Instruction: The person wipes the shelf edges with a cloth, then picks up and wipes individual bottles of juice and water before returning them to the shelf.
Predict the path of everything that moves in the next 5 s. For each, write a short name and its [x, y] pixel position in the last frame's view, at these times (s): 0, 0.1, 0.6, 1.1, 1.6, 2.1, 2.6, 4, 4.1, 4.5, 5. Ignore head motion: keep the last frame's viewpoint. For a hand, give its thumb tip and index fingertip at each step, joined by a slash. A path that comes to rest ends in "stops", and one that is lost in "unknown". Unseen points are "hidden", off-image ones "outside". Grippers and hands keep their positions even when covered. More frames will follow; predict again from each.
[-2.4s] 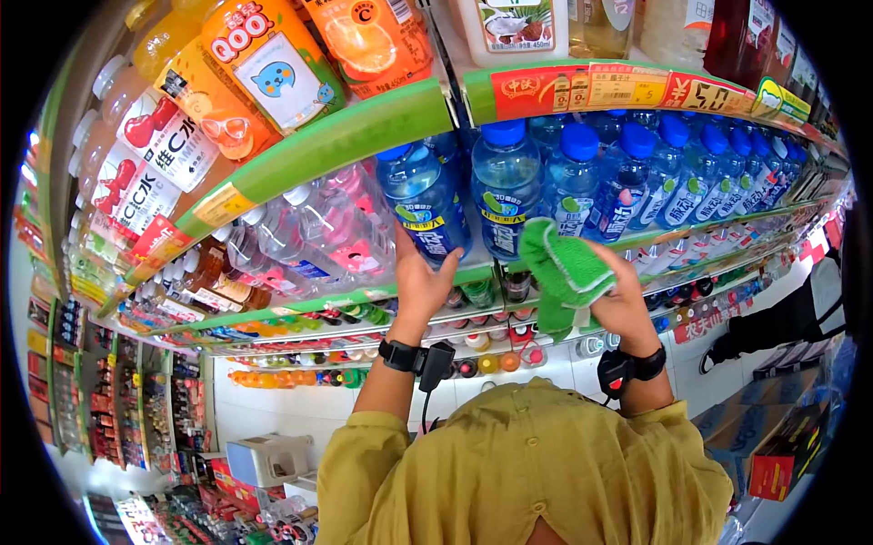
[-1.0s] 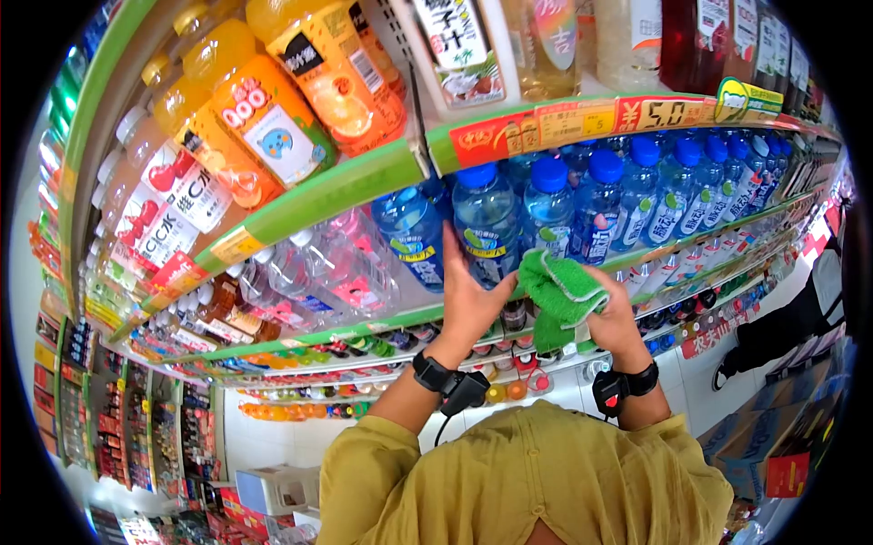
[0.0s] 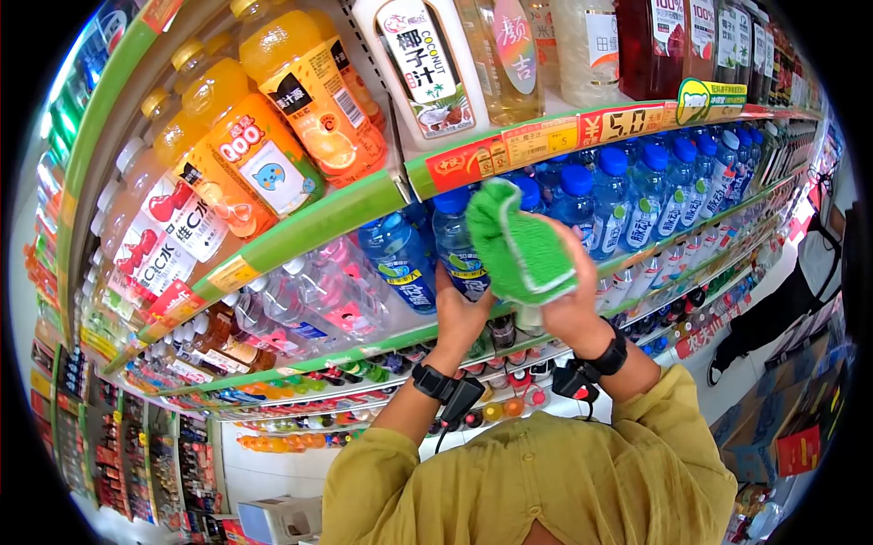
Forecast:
green cleaning cloth: [518, 248] [467, 253] [413, 238] [411, 238] [433, 251] [453, 282] [470, 313] [451, 270] [451, 266] [468, 287] [451, 295]
large blue Mizone drink bottle: [461, 248] [463, 253] [474, 277] [473, 287] [469, 258] [465, 232] [465, 239] [424, 225] [425, 224] [430, 224] [438, 222]
left hand: [497, 285]/[446, 254] [496, 287]/[464, 253] [499, 285]/[453, 256] [500, 289]/[448, 255] [496, 298]/[476, 267] [492, 298]/[480, 271] [491, 328]/[486, 301] [461, 280]/[434, 251] [465, 288]/[430, 253] [472, 305]/[462, 277] [457, 309]/[448, 278]
right hand: [513, 280]/[524, 219] [475, 272]/[470, 216] [435, 226]/[421, 197] [433, 226]/[413, 204] [444, 258]/[422, 238] [464, 298]/[442, 279] [487, 321]/[466, 303] [455, 238]/[439, 184] [455, 242]/[440, 187] [451, 247]/[441, 186] [452, 239]/[439, 184]

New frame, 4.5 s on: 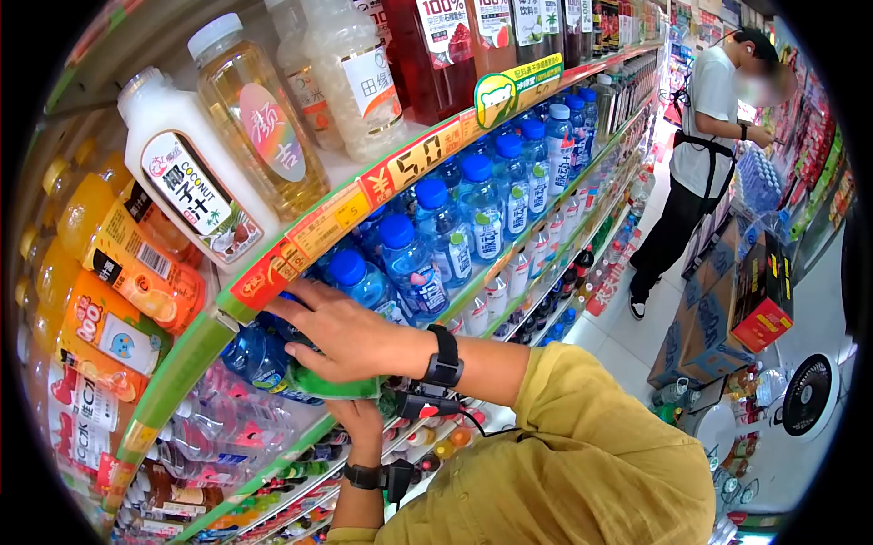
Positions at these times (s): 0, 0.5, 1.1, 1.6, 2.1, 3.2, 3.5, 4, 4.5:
green cleaning cloth: [327, 381] [330, 382] [306, 402] [380, 380] [325, 337] [371, 364] [409, 333] [354, 276] [384, 298]
large blue Mizone drink bottle: [281, 324] [283, 324] [294, 331] [314, 330] [289, 332] [305, 334] [279, 334] stops
left hand: [354, 382]/[334, 359] [342, 391]/[320, 367] [320, 413]/[284, 387] [366, 407]/[336, 368] [332, 342]/[269, 324] [361, 355]/[275, 332] [348, 381]/[297, 360] [380, 349]/[363, 314] [383, 353]/[373, 326]
right hand: [298, 349]/[264, 297] [295, 342]/[260, 296] [307, 365]/[278, 308] [390, 377]/[374, 343] [334, 367]/[311, 301] [405, 389]/[369, 352] [436, 346]/[405, 316] [369, 298]/[340, 254] [400, 336]/[378, 302]

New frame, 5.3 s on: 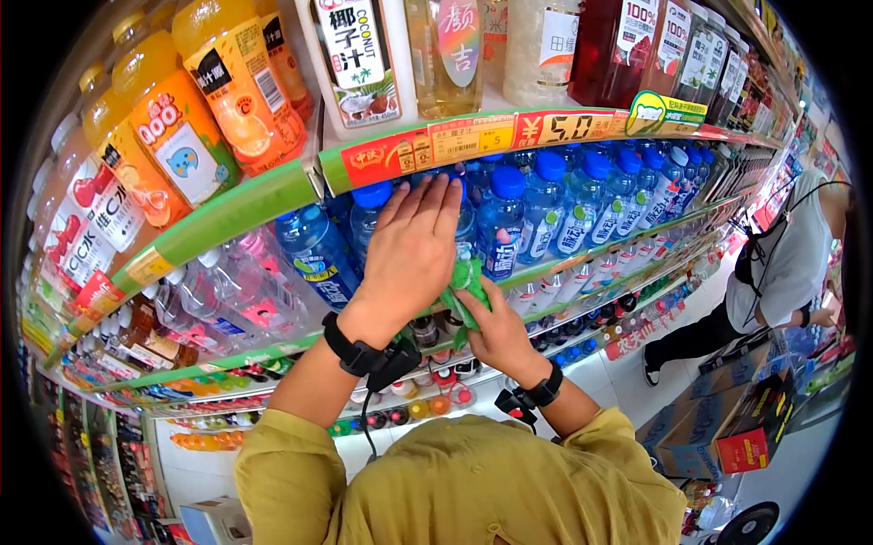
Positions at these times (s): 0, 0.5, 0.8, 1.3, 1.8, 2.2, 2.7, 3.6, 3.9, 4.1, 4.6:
green cleaning cloth: [464, 286] [473, 204] [474, 245] [472, 284] [433, 292] [449, 295] [469, 264] [508, 239] [505, 260] [507, 270] [494, 243]
left hand: [444, 230]/[455, 185] [439, 230]/[449, 187] [432, 229]/[455, 185] stops
right hand: [477, 333]/[459, 291] [473, 258]/[470, 205] [470, 291]/[468, 243] [481, 327]/[471, 287] [450, 321]/[433, 298] [471, 323]/[452, 297] [475, 305]/[474, 261] [505, 276]/[512, 241] [506, 293]/[516, 260] [515, 305]/[516, 270] [500, 276]/[489, 250]

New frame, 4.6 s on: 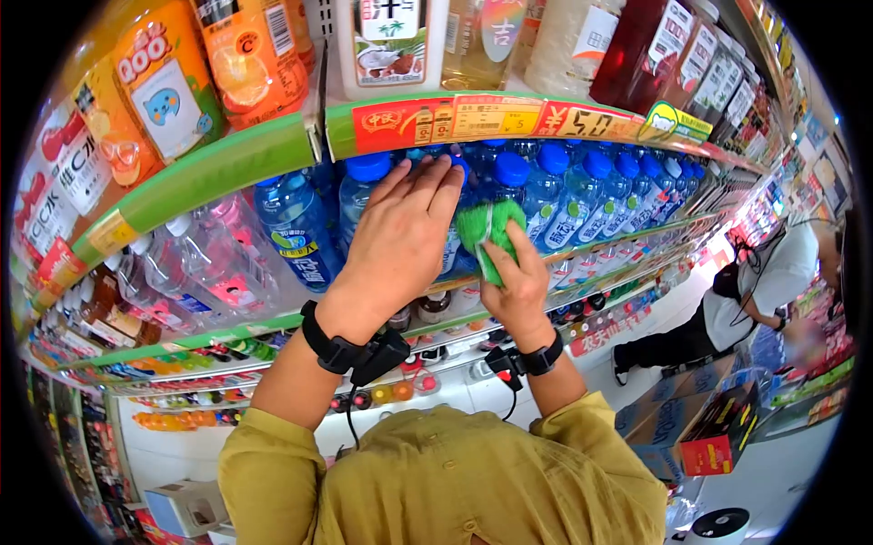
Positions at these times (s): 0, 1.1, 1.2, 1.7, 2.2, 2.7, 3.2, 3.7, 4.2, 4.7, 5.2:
green cleaning cloth: [490, 232] [522, 208] [526, 210] [512, 249] [532, 180] [500, 176] [506, 175] [507, 179] [499, 196] [496, 213] [515, 227]
left hand: [428, 216]/[457, 169] [433, 215]/[452, 168] [433, 215]/[452, 169] [434, 216]/[455, 168] [434, 218]/[455, 170] [440, 217]/[456, 168] [438, 226]/[463, 168] [438, 229]/[463, 170] [439, 230]/[462, 169] [455, 229]/[466, 169] [547, 188]/[575, 145]
right hand: [492, 266]/[486, 238] [503, 200]/[542, 166] [503, 210]/[543, 181] [487, 273]/[516, 244] [512, 187]/[540, 149] [504, 191]/[505, 157] [504, 206]/[516, 172] [508, 227]/[510, 188] [506, 252]/[500, 208] [503, 272]/[496, 225] [535, 273]/[526, 239]

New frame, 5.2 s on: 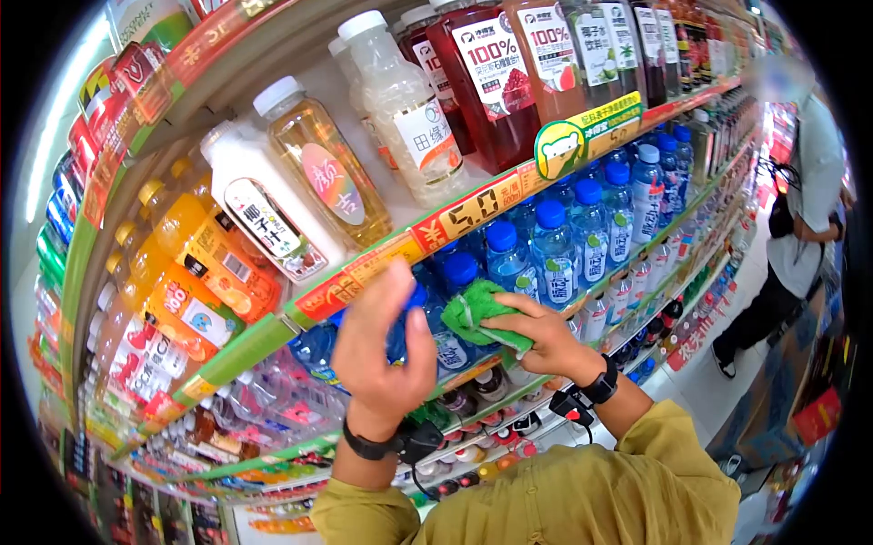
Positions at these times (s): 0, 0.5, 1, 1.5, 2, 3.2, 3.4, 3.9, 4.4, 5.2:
green cleaning cloth: [480, 315] [552, 299] [561, 306] [558, 316] [606, 293] [437, 362] [401, 375] [358, 409] [368, 442] [325, 446]
cloudy white rice drink bottle with white cap: [404, 117] [400, 113] [393, 119] [372, 130] [486, 340] [448, 450] [421, 455] [389, 455] [367, 437] [358, 465]
left hand: [410, 311]/[403, 275] [455, 152]/[387, 124] [455, 152]/[402, 129] [415, 133]/[383, 119] [558, 407]/[493, 314] [434, 504]/[477, 461] [418, 507]/[448, 462] [418, 501]/[407, 460] [410, 487]/[384, 447] [383, 527]/[398, 482]
right hand: [521, 345]/[487, 324] [576, 322]/[561, 295] [581, 325]/[565, 300] [577, 331]/[561, 310] [623, 279]/[602, 265] [444, 367]/[436, 352] [404, 377]/[399, 363] [356, 417]/[362, 396] [347, 448]/[354, 418] [346, 484]/[352, 437]

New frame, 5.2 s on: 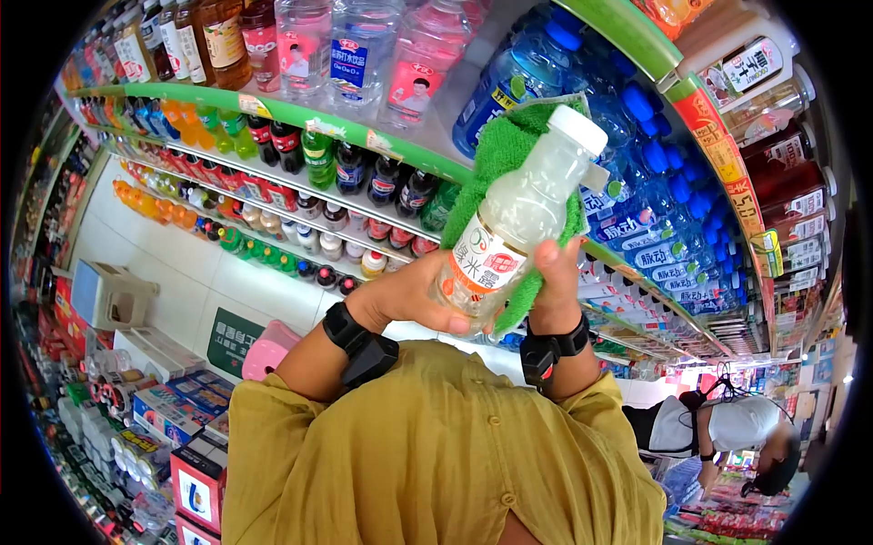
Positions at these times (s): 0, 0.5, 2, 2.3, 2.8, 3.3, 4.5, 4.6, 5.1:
green cleaning cloth: [507, 163] [508, 161] [500, 179] [494, 175] [544, 224] [549, 235] [548, 236] [546, 236] [543, 230]
cloudy white rice drink bottle with white cap: [518, 225] [513, 237] [529, 207] [526, 200] [529, 187] [531, 196] [518, 199] [514, 199] [507, 212]
left hand: [468, 329]/[505, 277] [462, 338]/[499, 296] [471, 275]/[486, 252] [489, 289]/[491, 249] [493, 265]/[473, 211] [496, 294]/[499, 230] [494, 294]/[495, 258] [497, 295]/[494, 258] [472, 228]/[473, 208]
right hand: [541, 246]/[521, 185] [585, 188]/[523, 176] [524, 251]/[522, 196] [537, 242]/[524, 194] [504, 224]/[517, 190] [515, 244]/[523, 194] [507, 244]/[509, 199] [505, 244]/[511, 198] [492, 248]/[515, 196]

